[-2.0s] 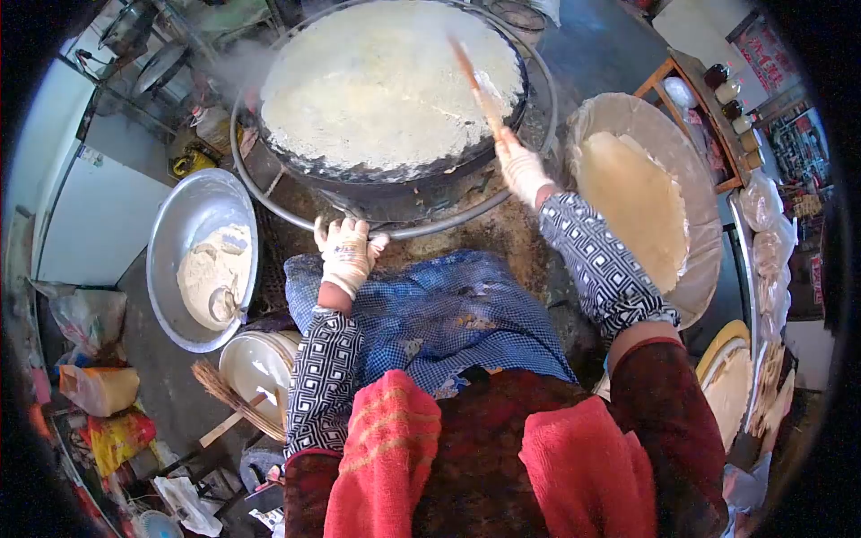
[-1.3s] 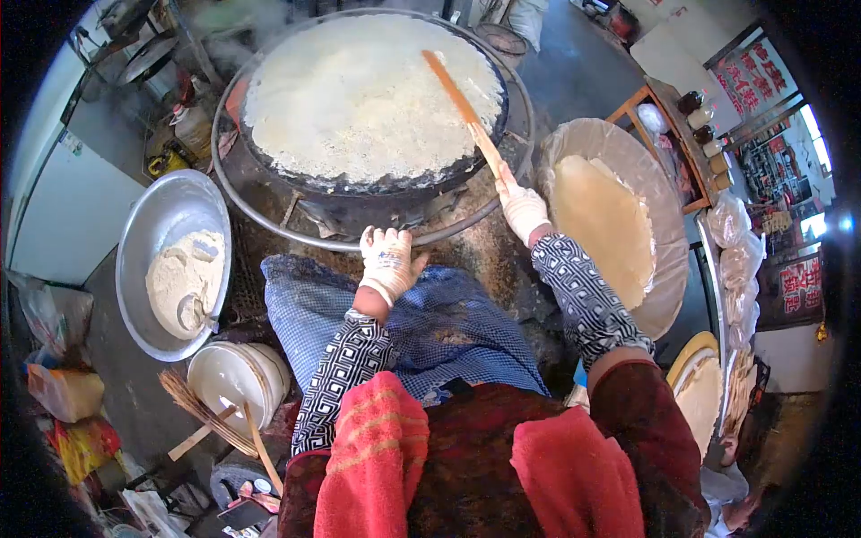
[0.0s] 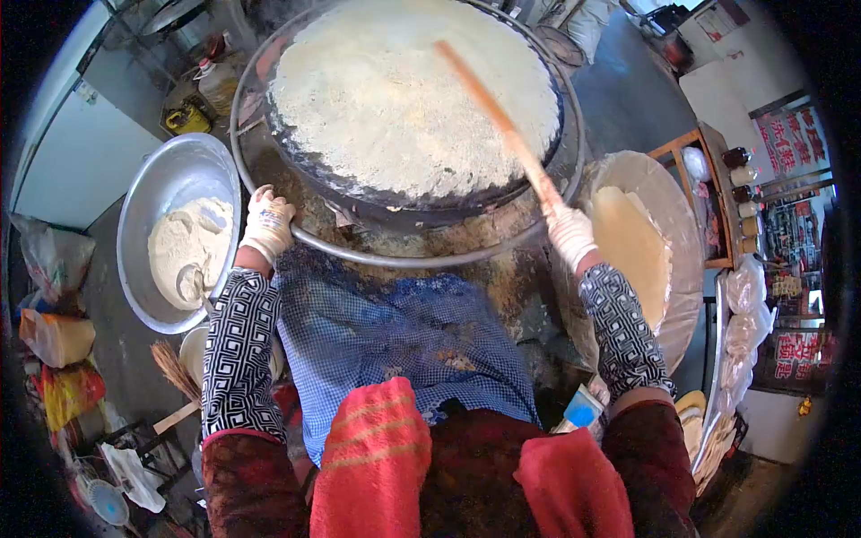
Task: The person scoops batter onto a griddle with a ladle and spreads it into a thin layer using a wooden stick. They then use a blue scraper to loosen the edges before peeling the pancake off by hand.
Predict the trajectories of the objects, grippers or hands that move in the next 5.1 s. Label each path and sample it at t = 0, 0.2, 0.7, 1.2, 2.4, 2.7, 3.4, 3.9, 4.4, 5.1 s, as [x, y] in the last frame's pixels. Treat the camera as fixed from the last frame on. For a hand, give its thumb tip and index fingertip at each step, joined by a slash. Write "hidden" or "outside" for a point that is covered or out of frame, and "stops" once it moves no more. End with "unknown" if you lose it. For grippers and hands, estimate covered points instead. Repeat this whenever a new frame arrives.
long wooden spreading stick: [500, 124] [544, 96] [442, 158] [259, 385] [261, 404] stops
flat orange-brown wooden stick: [247, 432] [247, 432] [247, 432] [247, 432] [272, 408] [384, 219] [559, 213] [518, 227] [368, 174] [511, 211]
left hand: [286, 229]/[288, 220] [275, 219]/[276, 209] [331, 247]/[329, 248] [359, 302]/[354, 308] [349, 318]/[348, 304] [279, 212]/[270, 192] [526, 259]/[513, 242] [535, 213]/[536, 167] [364, 142]/[349, 103] [518, 202]/[512, 154]
right hand: [546, 205]/[545, 177] [560, 153]/[562, 139] [486, 255]/[481, 232] [326, 423]/[316, 394] [380, 481]/[357, 490] [440, 388]/[432, 373] [558, 344]/[579, 315] [550, 331]/[541, 306] [429, 248]/[416, 224] [541, 305]/[530, 285]

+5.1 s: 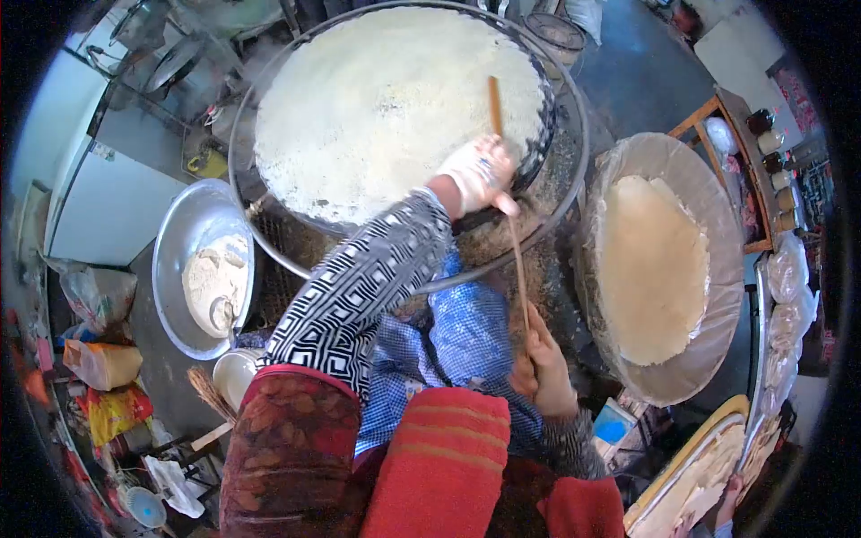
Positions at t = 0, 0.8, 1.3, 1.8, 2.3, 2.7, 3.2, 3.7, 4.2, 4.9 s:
flat orange-brown wooden stick: [513, 226] [352, 219] [331, 252] [530, 243] [418, 182] [317, 259] [501, 253] [373, 219] [316, 285] [476, 184]
left hand: [511, 219]/[504, 164] [309, 277]/[290, 247] [416, 303]/[401, 284] [525, 252]/[532, 183] [409, 157]/[404, 116] [301, 249]/[273, 207] [497, 245]/[499, 184] [318, 276]/[302, 243] [405, 298]/[389, 277] [468, 168]/[459, 125]
right hand: [535, 332]/[530, 307] [439, 291]/[430, 266] [399, 326]/[397, 294] [527, 392]/[533, 361] [460, 276]/[449, 254] [389, 336]/[384, 301] [521, 375]/[513, 353] [430, 333]/[431, 301] [394, 362]/[393, 337] [513, 292]/[498, 275]

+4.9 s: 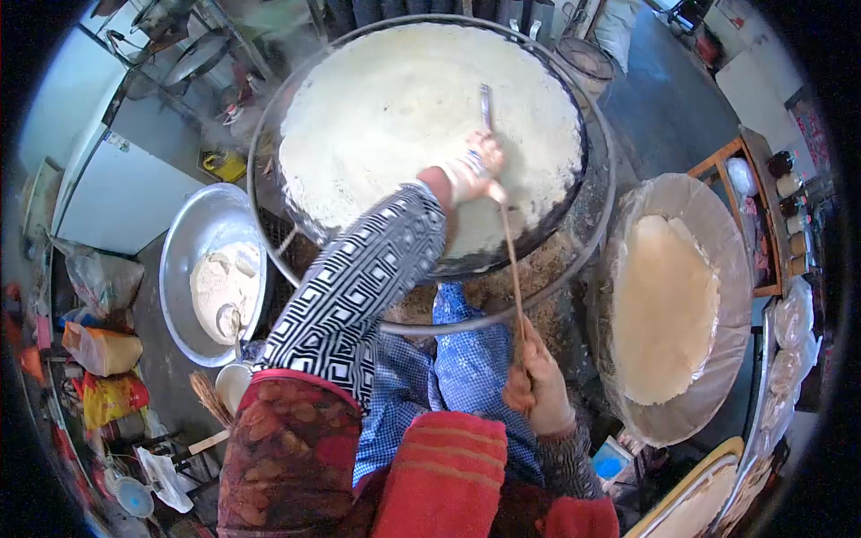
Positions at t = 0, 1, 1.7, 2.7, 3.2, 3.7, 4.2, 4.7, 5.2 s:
flat orange-brown wooden stick: [506, 229] [567, 244] [343, 236] [504, 300] [462, 256] [429, 253] [426, 231] [315, 456] hidden
round rotating griddle with ring rail: [430, 155] [430, 155] [430, 155] [430, 155] [430, 155] [427, 164] stops
left hand: [496, 206]/[489, 159] [573, 222]/[574, 165] [311, 212]/[291, 176] [511, 326]/[516, 262] [447, 216]/[437, 168] [301, 300]/[287, 265] [427, 347]/[413, 341] [375, 404]/[371, 400] [343, 340]/[317, 316]
right hand: [535, 346]/[519, 323] [560, 367]/[565, 339] [388, 321]/[388, 292] [529, 453]/[540, 423] [516, 377]/[500, 351] [491, 372]/[492, 342] [476, 352]/[480, 324] [279, 517]/[264, 485] [570, 442]/[595, 435]

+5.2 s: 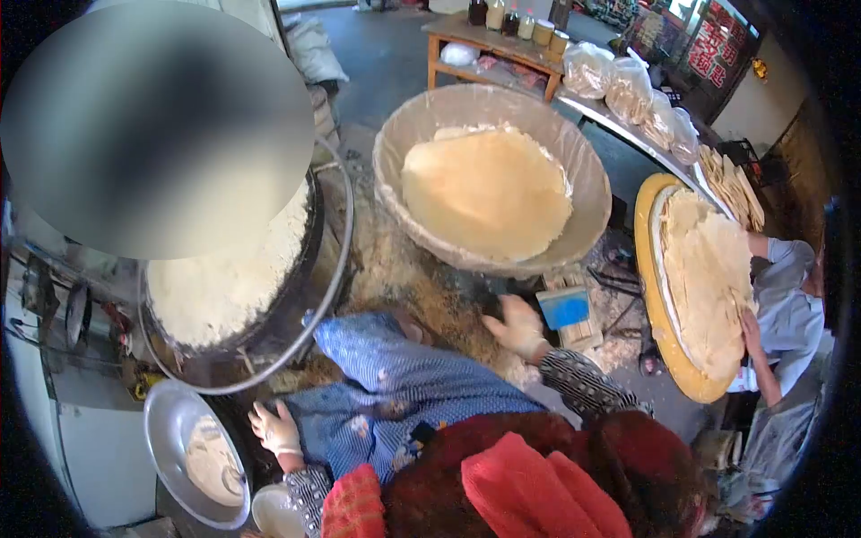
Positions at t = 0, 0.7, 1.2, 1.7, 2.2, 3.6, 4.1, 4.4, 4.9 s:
blue scraper: [564, 308] [564, 308] [354, 269] [263, 313] [255, 328] [248, 328] [245, 328] [243, 325] [235, 330]
round rotating griddle with ring rail: [242, 262] [242, 262] [237, 273] [234, 278] [213, 290] [209, 284] [198, 294] stops
large thin pancake: [226, 264] [226, 264] [226, 264] [226, 264] [226, 264] [226, 264] [226, 264] [226, 264] [209, 252]
left hand: [279, 404]/[253, 403] [275, 404]/[248, 403] [209, 392]/[191, 386] [236, 399]/[223, 390] [398, 372]/[387, 367] [246, 395]/[243, 397] [319, 400]/[291, 388] [311, 412]/[281, 402] [301, 414]/[275, 406]
right hand: [489, 319]/[504, 297] [551, 330]/[560, 296] [378, 297]/[362, 287] [279, 301]/[270, 303] [266, 307]/[261, 308] [257, 308]/[255, 306] [253, 307]/[253, 305] [251, 304]/[250, 302] [241, 309]/[241, 307]

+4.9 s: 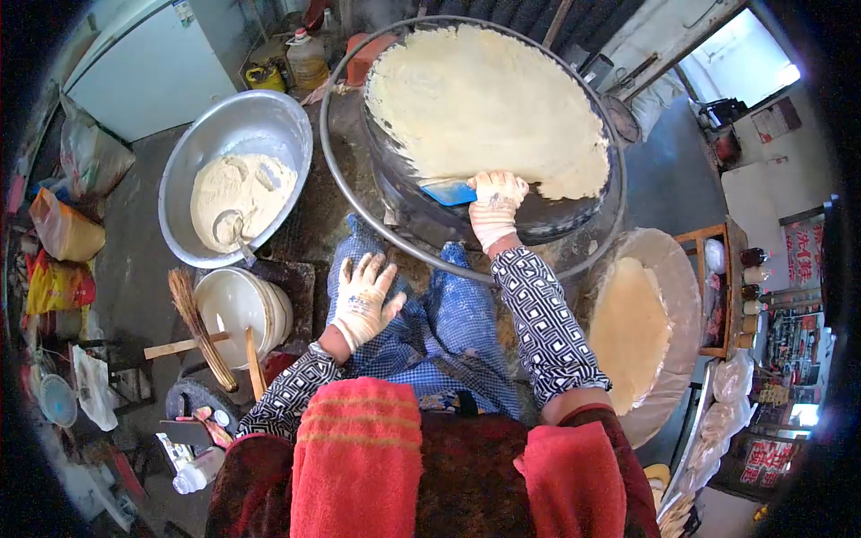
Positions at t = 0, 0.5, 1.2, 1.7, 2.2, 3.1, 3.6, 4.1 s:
blue scraper: [453, 191] [416, 185] [420, 154] [429, 144] [427, 142] [426, 143] [431, 139] [444, 140]
round rotating griddle with ring rail: [482, 134] [482, 134] [482, 134] [498, 153] [499, 159] [516, 162] [531, 184] [531, 184]
large thin pancake: [486, 110] [473, 127] [507, 118] [517, 118] [523, 115] [546, 127] [545, 138] [555, 140]
left hand: [398, 298]/[389, 266] [312, 175]/[314, 143] [502, 366]/[504, 343] [333, 189]/[330, 166] [511, 363]/[504, 345] [361, 267]/[349, 262] [459, 375]/[455, 363] [397, 326]/[399, 306]
right hand: [474, 186]/[475, 185] [441, 194]/[435, 180] [442, 170]/[442, 158] [454, 162]/[451, 151] [454, 161]/[452, 152] [447, 157]/[447, 152] [451, 155]/[456, 141] [464, 160]/[463, 159]

